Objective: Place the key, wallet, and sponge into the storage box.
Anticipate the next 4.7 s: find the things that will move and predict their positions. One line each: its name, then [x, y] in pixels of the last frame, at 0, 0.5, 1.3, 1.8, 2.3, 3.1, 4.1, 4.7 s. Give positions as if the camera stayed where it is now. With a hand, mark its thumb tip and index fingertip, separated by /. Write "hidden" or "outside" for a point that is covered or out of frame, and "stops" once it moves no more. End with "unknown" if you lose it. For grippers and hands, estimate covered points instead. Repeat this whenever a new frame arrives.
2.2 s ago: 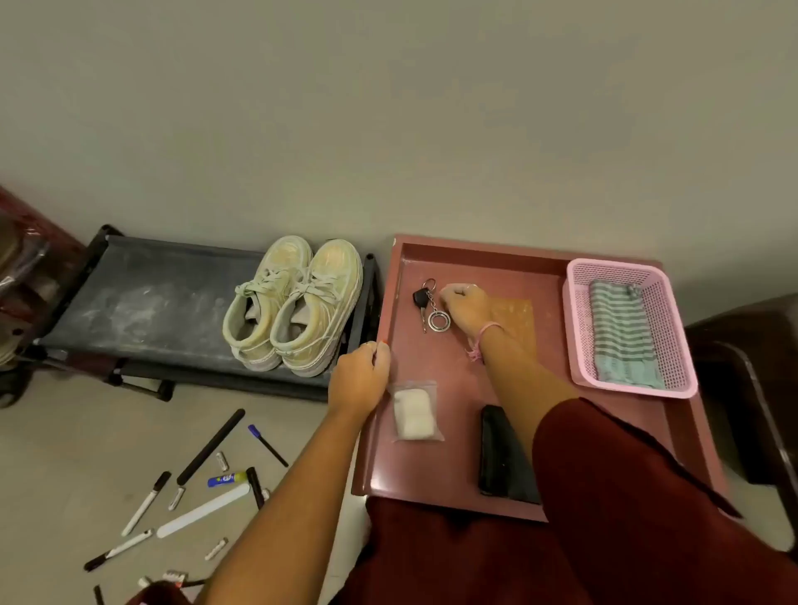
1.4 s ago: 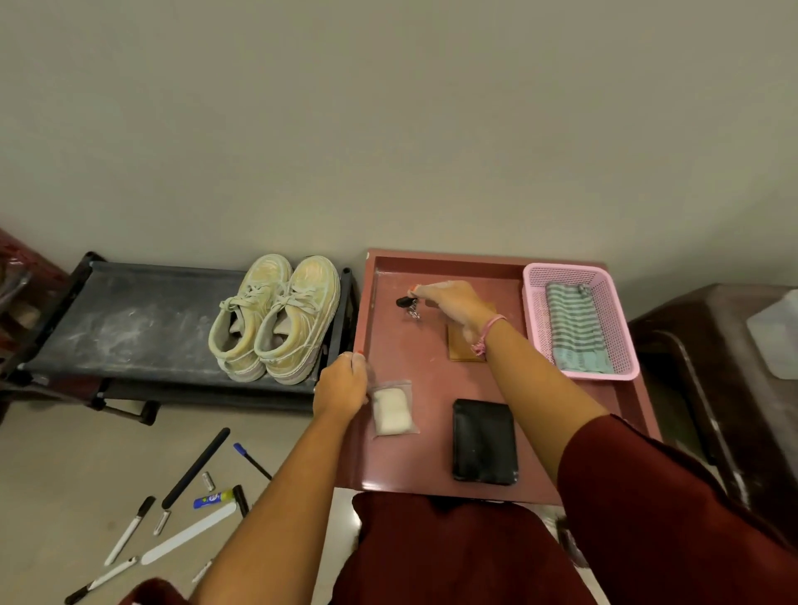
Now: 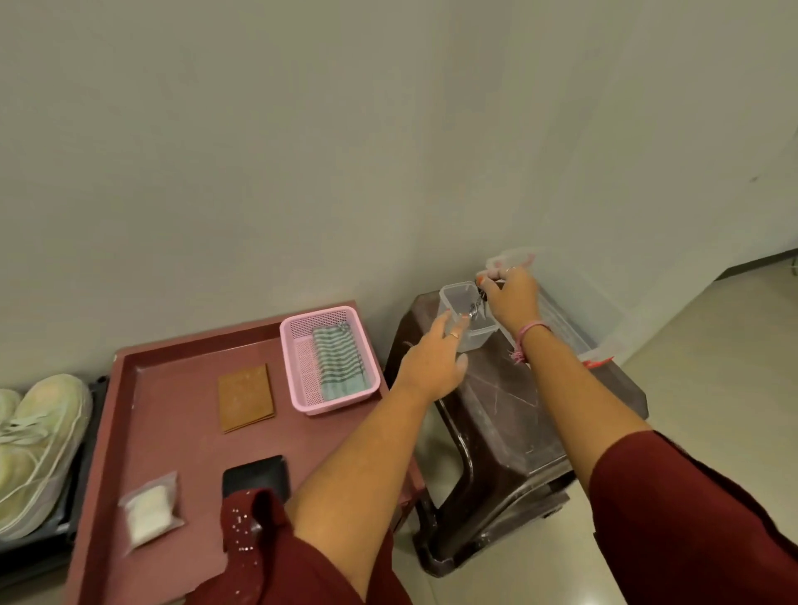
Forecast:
key bunch with black fob: [479, 298] [468, 316] [457, 320] stops
brown wallet: [246, 397] [246, 397] [246, 397] [246, 397] [246, 397] [258, 382] [555, 292] [549, 298]
black wallet: [256, 482] [256, 482] [256, 482] [256, 482] [256, 482] [258, 499] [341, 391] [382, 358]
left hand: [465, 352]/[465, 312] [471, 349]/[462, 320] [225, 413]/[232, 394] [174, 491]/[176, 479] [204, 499]/[211, 488] [263, 526]/[227, 526] [327, 408]/[328, 403] [367, 375]/[357, 366]
right hand: [483, 277]/[475, 281] [465, 292]/[474, 298] [334, 326]/[321, 325] [258, 412]/[251, 424] [257, 412]/[277, 408] [276, 407]/[291, 392] [585, 308]/[596, 305] [572, 311]/[570, 314]

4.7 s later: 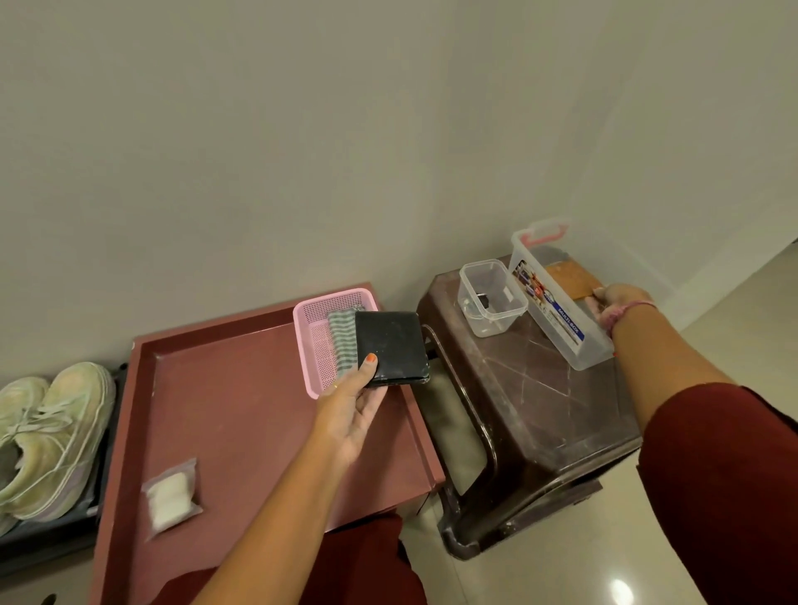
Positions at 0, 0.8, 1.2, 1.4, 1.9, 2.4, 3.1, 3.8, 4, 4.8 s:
brown wallet: [574, 279] [587, 294] [587, 294] [587, 294] hidden hidden hidden hidden hidden hidden
black wallet: [391, 347] [481, 292] [571, 259] [592, 264] [563, 282] stops
white sponge in plastic wrap: [170, 499] [170, 499] [170, 499] [170, 499] [170, 499] [170, 499] [170, 499] [170, 499] [170, 501] [174, 459]
left hand: [375, 365]/[366, 356] [477, 310]/[475, 305] [561, 298]/[557, 291] [581, 357]/[582, 318] [577, 361]/[584, 320] [547, 384]/[545, 327] [228, 442]/[219, 410] [146, 529]/[161, 518] [149, 522]/[167, 516] [187, 462]/[184, 459]
right hand: [598, 293]/[597, 296] [541, 305]/[535, 297] [610, 275]/[617, 270] [615, 274]/[628, 271] [588, 293]/[588, 289] [597, 286]/[591, 281] [377, 342]/[373, 330] [187, 463]/[195, 447] [168, 477]/[183, 464] [215, 427]/[213, 417]

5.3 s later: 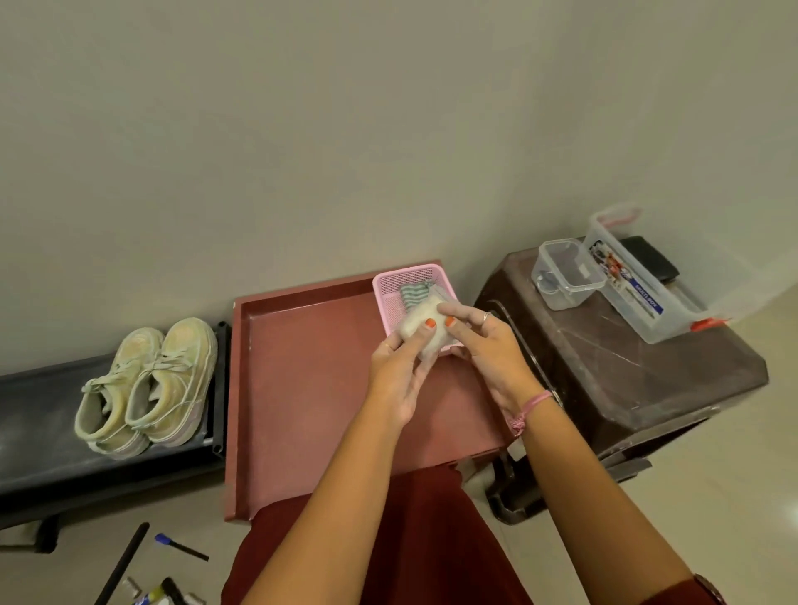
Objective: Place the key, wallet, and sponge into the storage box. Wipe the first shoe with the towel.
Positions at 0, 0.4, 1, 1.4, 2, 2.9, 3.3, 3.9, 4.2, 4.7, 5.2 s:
white sponge in plastic wrap: [425, 322] [580, 273] [682, 283] [681, 296] hidden hidden hidden hidden hidden hidden hidden
green striped towel: [415, 296] [415, 296] [415, 296] [415, 296] [415, 296] [415, 296] [422, 307] [371, 335] [324, 380] [269, 403] [251, 403]
left hand: [432, 327]/[429, 319] [583, 296]/[568, 284] [678, 328]/[686, 287] [666, 330]/[675, 290] [612, 306]/[601, 264] [326, 376]/[321, 363] [316, 384]/[313, 374] [312, 368]/[329, 364] [306, 396]/[303, 378] [185, 436]/[185, 420] [119, 447]/[131, 409]
right hand: [448, 324]/[437, 311] [601, 275]/[596, 259] [700, 275]/[699, 271] [690, 290]/[695, 288] [656, 238]/[649, 257] [425, 324]/[427, 320] [412, 318]/[410, 318] [376, 341]/[364, 325] [337, 368]/[314, 362] [257, 405]/[263, 395] [239, 405]/[250, 395]

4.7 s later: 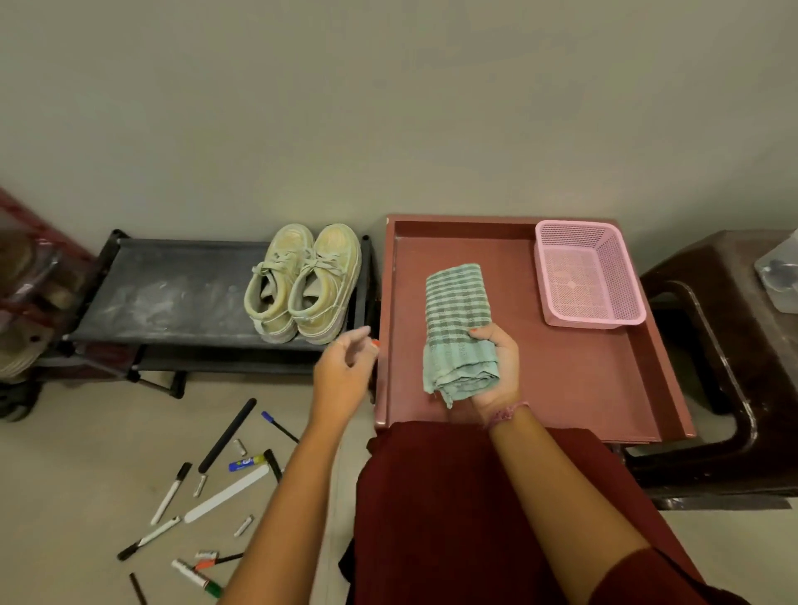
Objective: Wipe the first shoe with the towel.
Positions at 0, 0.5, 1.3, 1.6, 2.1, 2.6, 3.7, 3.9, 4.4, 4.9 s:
green striped towel: [459, 332] [435, 326] [429, 325] [435, 319] [428, 281] [464, 304] [505, 344] [481, 326] [513, 348] [516, 321]
cream lace-up sneaker: [325, 283] [325, 283] [335, 286] [330, 292] [359, 299] [436, 335] [450, 376] [462, 366] [448, 383] [459, 370]
left hand: [366, 341]/[361, 325] [281, 332]/[292, 299] [286, 312]/[311, 301] [290, 293]/[303, 283] [305, 294]/[318, 269] [408, 316]/[422, 304] [452, 331]/[463, 323] [444, 332]/[464, 327] [446, 335]/[465, 319] [459, 325]/[474, 319]
right hand: [462, 331]/[444, 321] [434, 326]/[422, 317] [428, 327]/[411, 327] [432, 321]/[422, 309] [431, 304]/[413, 245] [473, 341]/[442, 274] [503, 413]/[464, 362] [531, 395]/[478, 332] [497, 414]/[463, 361] [507, 402]/[478, 340]

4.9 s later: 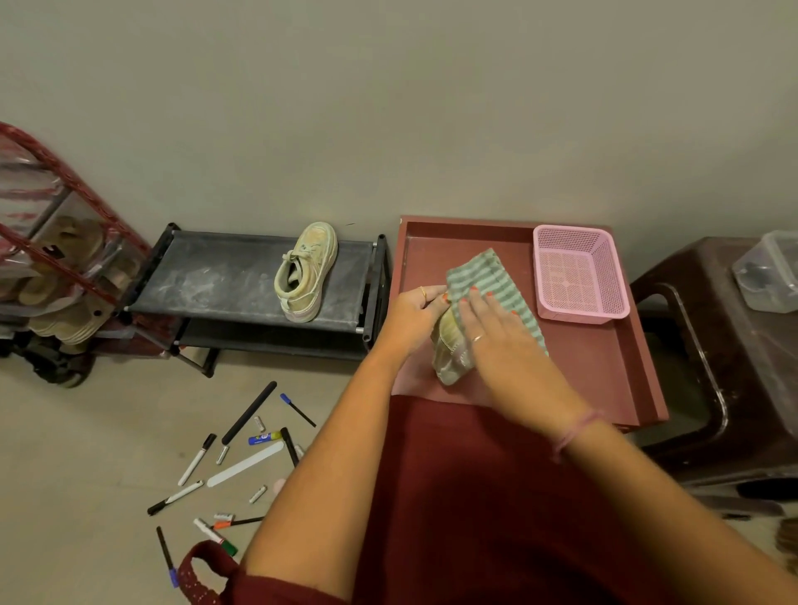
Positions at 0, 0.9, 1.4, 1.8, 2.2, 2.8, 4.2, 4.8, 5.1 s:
green striped towel: [496, 297] [477, 307] [487, 309] [473, 310] [466, 315] [449, 303] [452, 319] [437, 318] [438, 317]
cream lace-up sneaker: [453, 346] [452, 334] [458, 326] [448, 328] [440, 330] [427, 340] [418, 330] [405, 328] [405, 326]
left hand: [447, 297]/[461, 294] [434, 308]/[433, 297] [478, 369]/[436, 301] [460, 372]/[437, 299] [455, 373]/[428, 300] [439, 361]/[436, 300] [410, 375]/[405, 293] [419, 369]/[403, 303] [418, 369]/[394, 304]
right hand: [481, 355]/[461, 307] [502, 347]/[471, 287] [499, 321]/[448, 287] [484, 321]/[443, 279] [482, 337]/[445, 287] [450, 348]/[429, 314] [456, 346]/[429, 299] [448, 360]/[429, 303] [463, 368]/[441, 309]

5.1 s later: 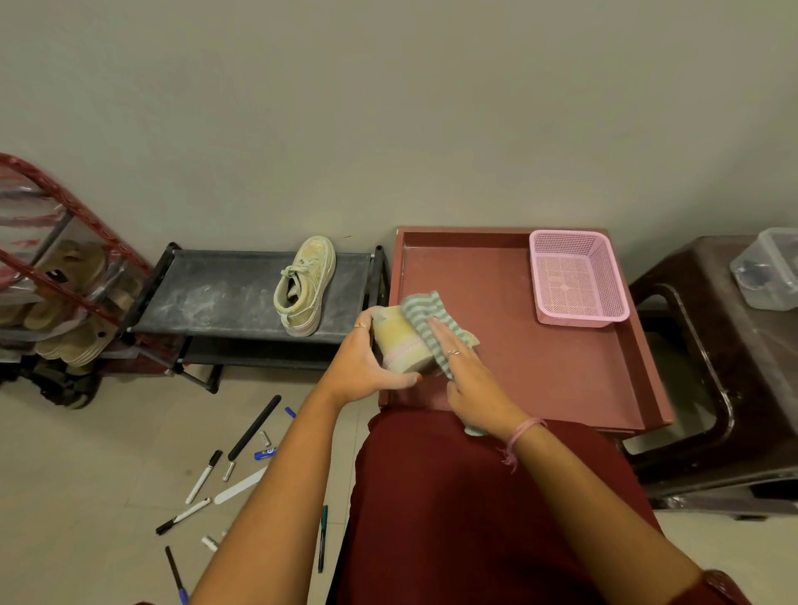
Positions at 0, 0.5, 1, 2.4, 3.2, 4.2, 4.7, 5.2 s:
green striped towel: [435, 329] [441, 335] [447, 328] [468, 320] [481, 319] [460, 336] [444, 338] [459, 315]
cream lace-up sneaker: [403, 339] [410, 342] [410, 335] [417, 340] [427, 340] [421, 341] [450, 317] [439, 334]
left hand: [417, 383]/[392, 317] [411, 389]/[396, 322] [414, 382]/[395, 316] [410, 387]/[390, 327] [417, 394]/[393, 333] [418, 392]/[399, 330] [443, 360]/[425, 303] [444, 380]/[429, 308]
right hand: [462, 379]/[438, 321] [448, 382]/[438, 323] [448, 374]/[441, 317] [460, 358]/[447, 304] [486, 338]/[472, 310] [466, 383]/[453, 322] [451, 389]/[419, 345] [474, 355]/[453, 296]

